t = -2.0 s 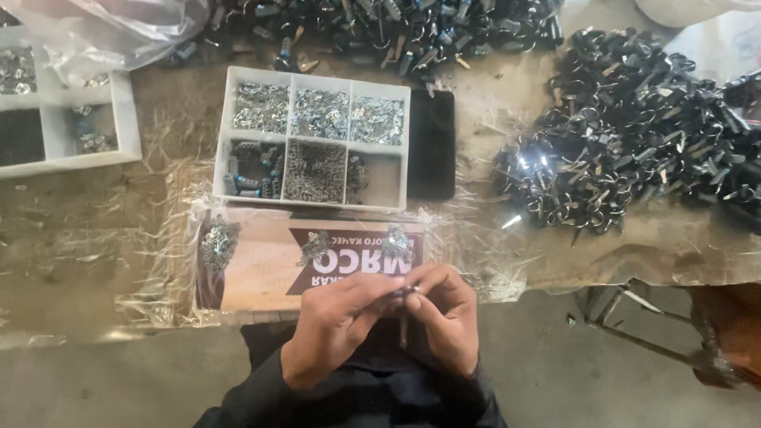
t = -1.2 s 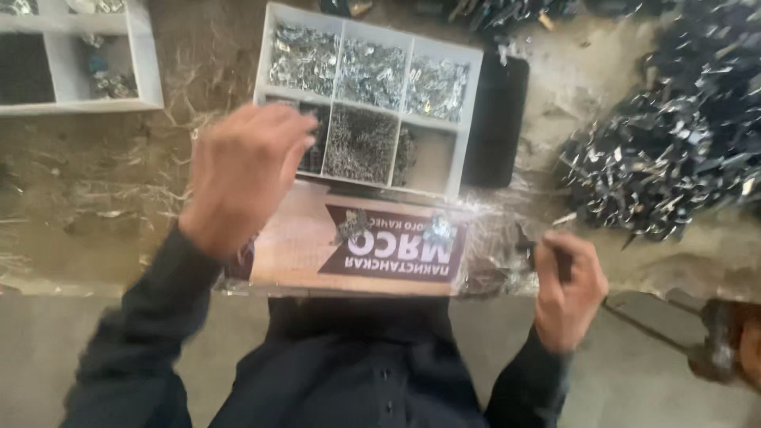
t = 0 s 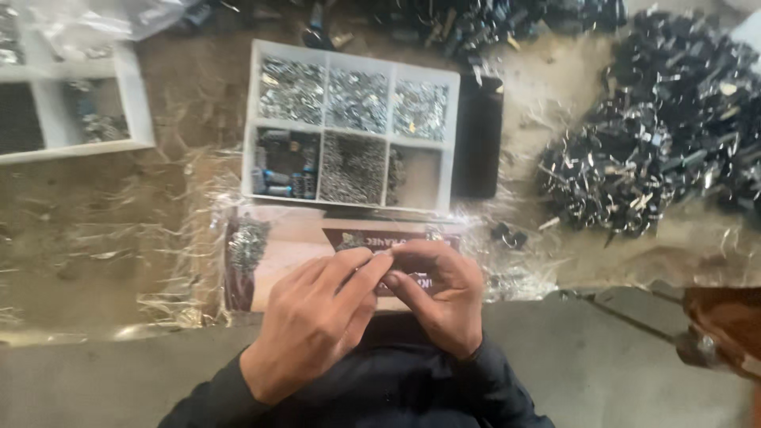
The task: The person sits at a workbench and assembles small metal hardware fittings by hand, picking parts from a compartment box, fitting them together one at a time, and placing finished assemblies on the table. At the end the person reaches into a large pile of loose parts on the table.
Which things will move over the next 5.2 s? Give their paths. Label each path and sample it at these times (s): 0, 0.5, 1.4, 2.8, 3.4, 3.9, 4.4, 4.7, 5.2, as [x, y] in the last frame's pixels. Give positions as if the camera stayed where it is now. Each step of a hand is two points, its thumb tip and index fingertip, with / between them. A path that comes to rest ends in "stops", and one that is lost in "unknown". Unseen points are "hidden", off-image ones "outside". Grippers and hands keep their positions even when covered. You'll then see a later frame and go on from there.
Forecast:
small metal lock cylinder with blue cap: [383, 281] [366, 223] [339, 149] [319, 106] [304, 106] [303, 109] [300, 105] [299, 99] [284, 99]
left hand: [370, 295]/[384, 252] [366, 237]/[361, 186] [338, 166]/[339, 119] [326, 128]/[308, 78] [325, 119]/[301, 71] [315, 118]/[297, 70] [314, 122]/[293, 70] [310, 122]/[289, 64] [303, 117]/[276, 64]
right hand: [392, 273]/[399, 251] [371, 235]/[380, 222] [352, 137]/[355, 117] [342, 112]/[337, 92] [339, 111]/[338, 104] [343, 114]/[338, 110] [340, 126]/[339, 116] [343, 108]/[343, 81] [323, 109]/[321, 98]

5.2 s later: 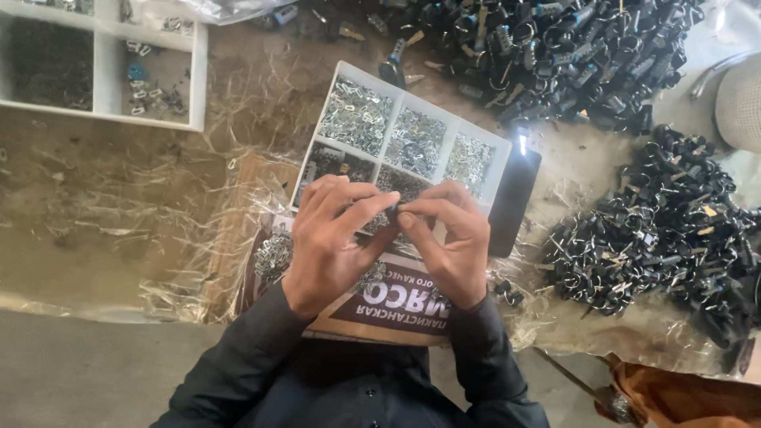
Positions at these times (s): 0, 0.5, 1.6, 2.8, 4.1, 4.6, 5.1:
small metal lock cylinder with blue cap: [386, 215] [383, 216] [386, 212] [379, 213] [373, 267] [271, 415] outside
left hand: [393, 227]/[393, 194] [389, 227]/[385, 194] [384, 232]/[381, 190] [381, 223]/[376, 196] [387, 280]/[368, 248] outside/[251, 394] outside
right hand: [406, 218]/[407, 210] [404, 213]/[400, 205] [400, 211]/[405, 200] [394, 213]/[395, 206] [394, 283]/[398, 265] [379, 375]/[387, 368] [254, 370]/[269, 319]

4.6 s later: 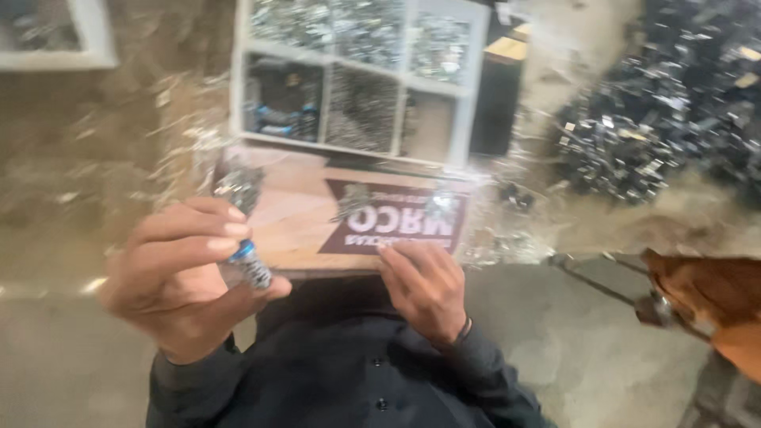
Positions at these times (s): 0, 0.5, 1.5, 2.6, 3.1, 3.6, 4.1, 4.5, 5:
small metal lock cylinder with blue cap: [252, 265] [165, 319] [354, 298] [388, 266] [405, 264] [417, 270] [422, 271] [422, 277] [412, 277]
left hand: [289, 286]/[224, 243] [208, 324]/[129, 307] [358, 314]/[347, 280] [393, 284]/[383, 246] [409, 284]/[402, 244] [418, 291]/[414, 254] [421, 288]/[420, 252] [419, 294]/[419, 257] [413, 295]/[410, 260]
right hand: [382, 260]/[385, 249] [258, 273]/[257, 218] [369, 298]/[374, 288] [399, 244]/[442, 206] [408, 259]/[446, 222] [425, 280]/[433, 271] [450, 266]/[458, 265] [424, 286]/[435, 278] [426, 255]/[446, 232]

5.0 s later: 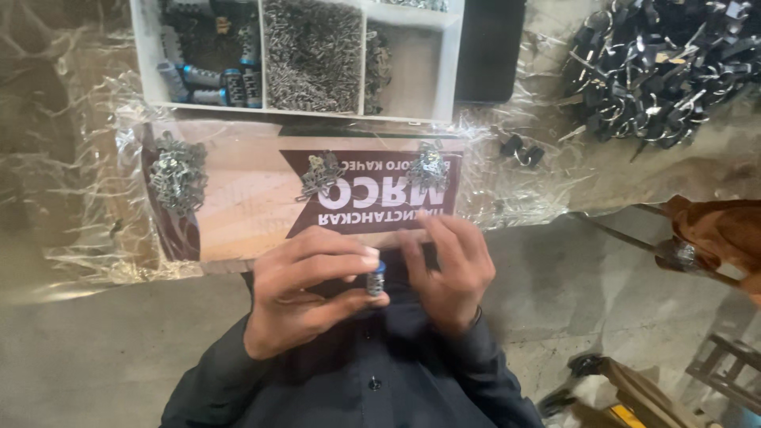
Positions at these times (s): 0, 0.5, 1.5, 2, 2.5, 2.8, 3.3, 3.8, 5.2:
small metal lock cylinder with blue cap: [376, 279] [388, 273] [395, 272] [387, 264] [397, 273] [391, 280] [373, 287] [361, 306] [178, 278]
left hand: [380, 297]/[371, 261] [390, 291]/[385, 251] [392, 285]/[393, 257] [390, 282]/[381, 246] [396, 293]/[390, 254] [390, 300]/[384, 261] [375, 302]/[364, 266] [366, 317]/[356, 288] [201, 296]/[148, 259]
right hand: [403, 242]/[423, 216] [401, 265]/[412, 256] [412, 278]/[413, 263] [390, 232]/[423, 191] [411, 287]/[415, 281] [407, 279]/[413, 270] [391, 293]/[397, 286] [382, 311]/[379, 284] [286, 262]/[262, 260]

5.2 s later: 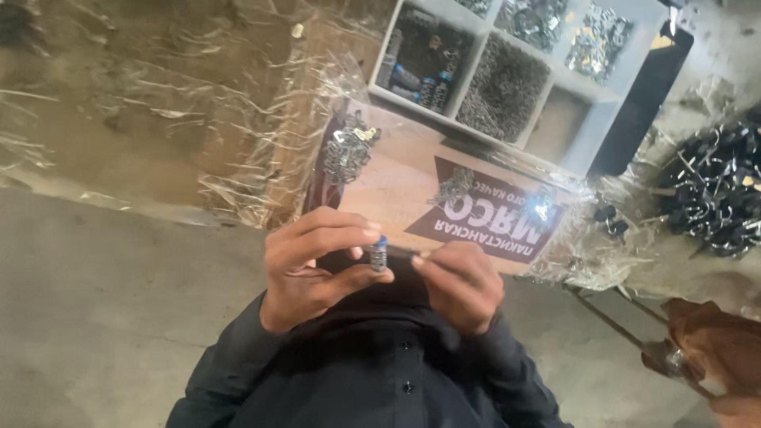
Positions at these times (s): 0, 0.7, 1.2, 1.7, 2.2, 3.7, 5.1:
small metal lock cylinder with blue cap: [379, 254] [428, 272] [437, 276] [437, 271] [345, 246] [503, 273] [474, 269]
black-headed keys on a ring: [610, 221] [610, 221] [610, 221] [610, 221] [610, 221] [610, 221] [480, 265]
left hand: [384, 274]/[370, 233] [425, 290]/[424, 249] [438, 288]/[432, 254] [438, 288]/[436, 257] [360, 263]/[333, 227] [486, 276]/[508, 265] [464, 269]/[477, 258]
right hand: [425, 265]/[420, 258] [432, 283]/[443, 279] [457, 281]/[461, 280] [447, 274]/[463, 248] [362, 224]/[385, 174] [607, 256]/[637, 250] [507, 281]/[527, 275]

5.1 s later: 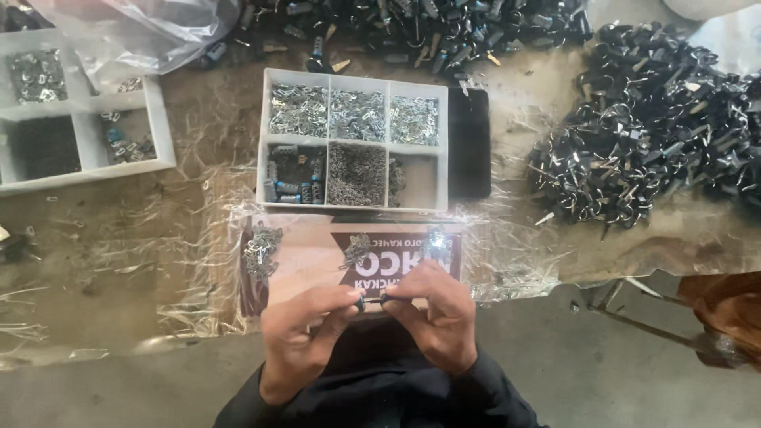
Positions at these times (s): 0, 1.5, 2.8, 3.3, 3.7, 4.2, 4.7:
black-headed keys on a ring: [388, 301] [415, 229] hidden hidden hidden hidden hidden
left hand: [349, 306]/[351, 292] [329, 303]/[316, 294] [483, 8]/outside unknown
right hand: [386, 303]/[391, 292] [434, 230]/[411, 224] [506, 174]/[518, 162] [507, 182]/[515, 173] [509, 187]/[517, 179] [510, 181]/[518, 172] [509, 181]/[518, 172]

